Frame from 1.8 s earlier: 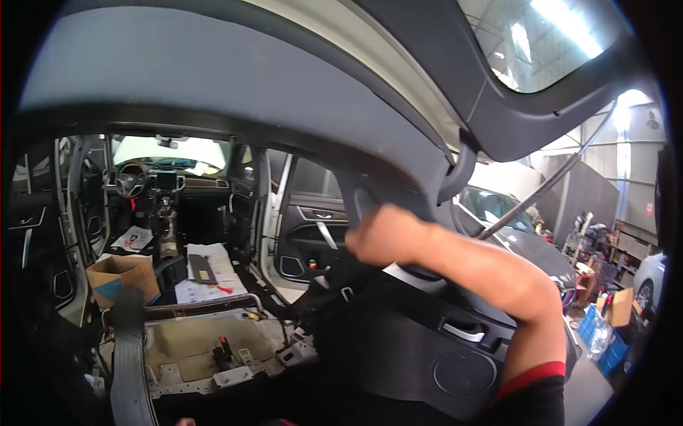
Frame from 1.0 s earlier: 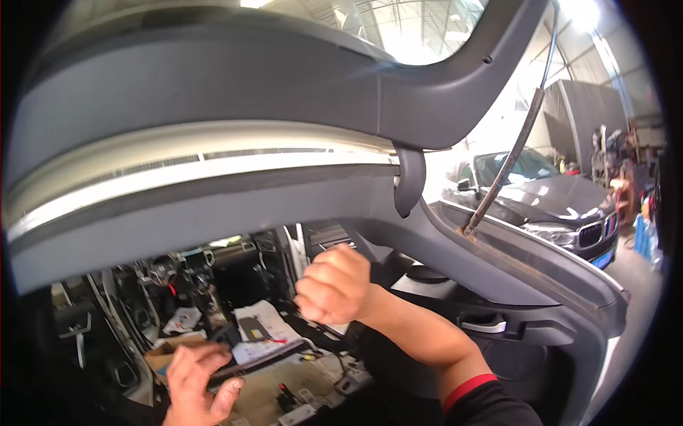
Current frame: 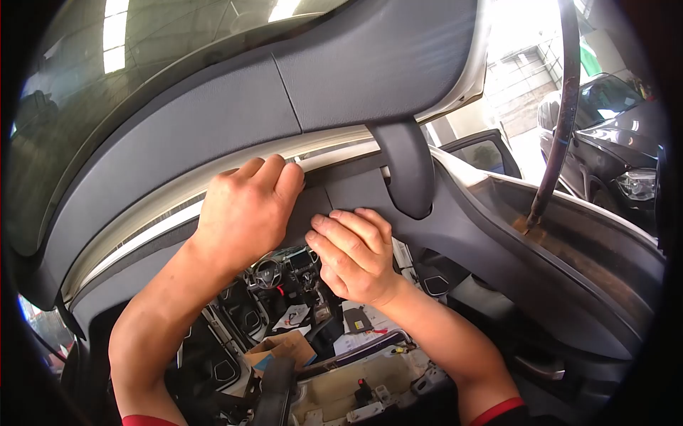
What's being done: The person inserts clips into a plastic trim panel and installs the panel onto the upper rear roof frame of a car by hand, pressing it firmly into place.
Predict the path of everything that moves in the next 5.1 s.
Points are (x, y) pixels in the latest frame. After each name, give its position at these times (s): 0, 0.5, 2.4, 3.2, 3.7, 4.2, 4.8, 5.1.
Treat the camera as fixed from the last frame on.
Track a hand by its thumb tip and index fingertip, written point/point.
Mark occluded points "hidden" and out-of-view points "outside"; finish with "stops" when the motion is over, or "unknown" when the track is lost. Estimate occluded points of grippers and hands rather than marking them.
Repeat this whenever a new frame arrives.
black rubber weatherstrip seal: (181, 232) (157, 247) (159, 247) (146, 249) (139, 249) (146, 242) (143, 243) (136, 246)
left hand: (293, 196)/(284, 186) (295, 205)/(272, 190) (128, 275)/(117, 259) (117, 273)/(112, 261) (120, 281)/(114, 260) (111, 275)/(112, 260) (108, 273)/(109, 261) (111, 281)/(107, 267)
right hand: (326, 255)/(314, 235) (324, 258)/(312, 236) (138, 268)/(136, 250) (121, 270)/(128, 263) (117, 268)/(127, 262) (114, 273)/(123, 260) (109, 277)/(114, 265) (112, 273)/(116, 265)

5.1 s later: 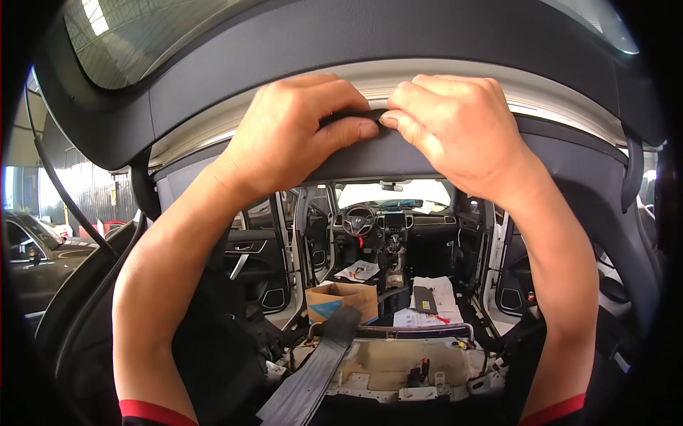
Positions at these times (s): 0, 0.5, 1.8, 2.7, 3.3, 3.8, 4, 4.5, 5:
black rubber weatherstrip seal: (379, 115) (353, 115) (338, 122) (289, 131) (280, 130) (284, 129) (281, 130) (268, 131) (268, 132)
left hand: (368, 136)/(358, 113) (351, 141)/(336, 113) (290, 133)/(293, 118) (259, 149)/(254, 132) (229, 141)/(234, 133) (216, 138)/(216, 133) (221, 155)/(219, 142) (213, 162)/(212, 142) (205, 163)/(209, 145)
right hand: (392, 123)/(413, 114) (366, 115)/(386, 108) (300, 142)/(323, 121) (259, 134)/(286, 123) (228, 149)/(253, 130) (224, 148)/(246, 136) (220, 142)/(245, 131) (209, 150)/(232, 138) (207, 151)/(225, 140)

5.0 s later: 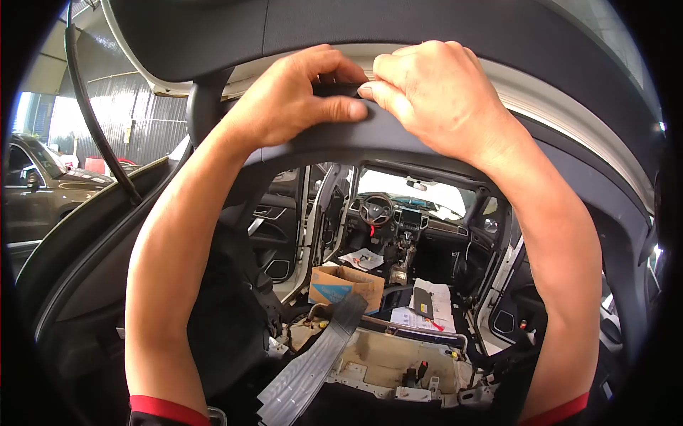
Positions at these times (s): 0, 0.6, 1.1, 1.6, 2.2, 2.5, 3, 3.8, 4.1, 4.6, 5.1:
black rubber weatherstrip seal: (427, 98) (421, 97) (402, 90) (405, 86) (404, 92) (392, 92) (388, 94) (445, 105) stops
left hand: (365, 103)/(359, 84) (342, 108)/(336, 83) (323, 102)/(322, 83) (301, 90)/(305, 79) (297, 89)/(296, 80) (289, 96)/(289, 88) (275, 104)/(278, 88) (269, 101)/(271, 88) (257, 143)/(255, 98) (296, 181)/(277, 121) (267, 160)/(250, 88)
right hand: (374, 90)/(394, 87) (352, 88)/(373, 83) (333, 89)/(357, 88) (316, 91)/(335, 86) (303, 92)/(321, 86) (304, 89)/(321, 83) (288, 90)/(306, 85) (234, 318)/(260, 308) (294, 149)/(335, 153) (317, 176)/(342, 179) (319, 152)/(292, 89)

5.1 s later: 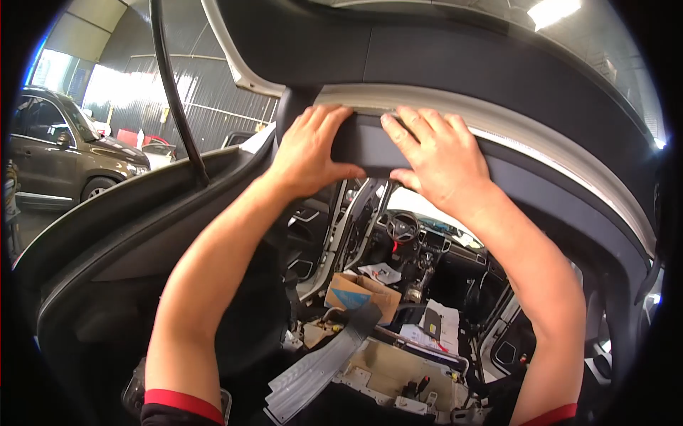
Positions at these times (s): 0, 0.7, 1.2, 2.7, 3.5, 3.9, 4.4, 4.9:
black rubber weatherstrip seal: (493, 150) (476, 150) (524, 158) (550, 165) (554, 174) (514, 174) stops
left hand: (352, 171)/(349, 108) (341, 120)/(346, 110) (339, 116)/(338, 112) (323, 122)/(321, 113) (326, 152)/(329, 122) (330, 150)/(337, 117) (348, 125)/(356, 107) (364, 146)/(352, 98)
right hand: (400, 173)/(390, 120) (321, 167)/(351, 173) (354, 131)/(353, 105) (352, 117)/(356, 111) (352, 113)/(359, 112) (357, 119)/(367, 119) (427, 160)/(442, 114) (639, 251)/(650, 255)

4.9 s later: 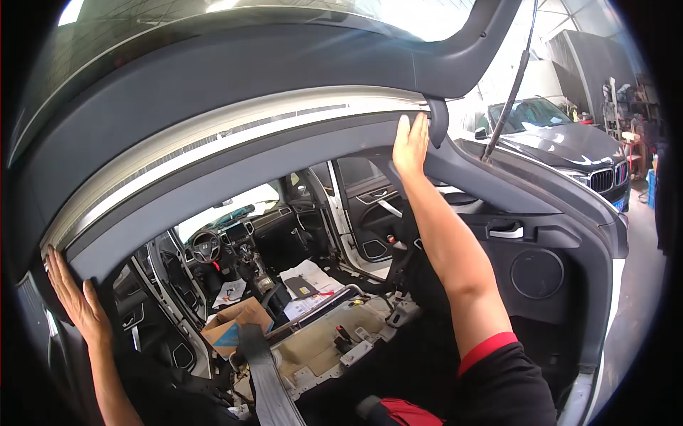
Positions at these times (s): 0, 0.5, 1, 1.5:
black rubber weatherstrip seal: (219, 161) (219, 161) (219, 161) (198, 150)
left hand: (84, 278)/(54, 249) (116, 280)/(79, 264) (376, 163)/(384, 133) (412, 123)/(395, 111)
right hand: (395, 119)/(416, 110) (381, 142)/(405, 126) (393, 208)/(395, 190) (431, 176)/(434, 166)

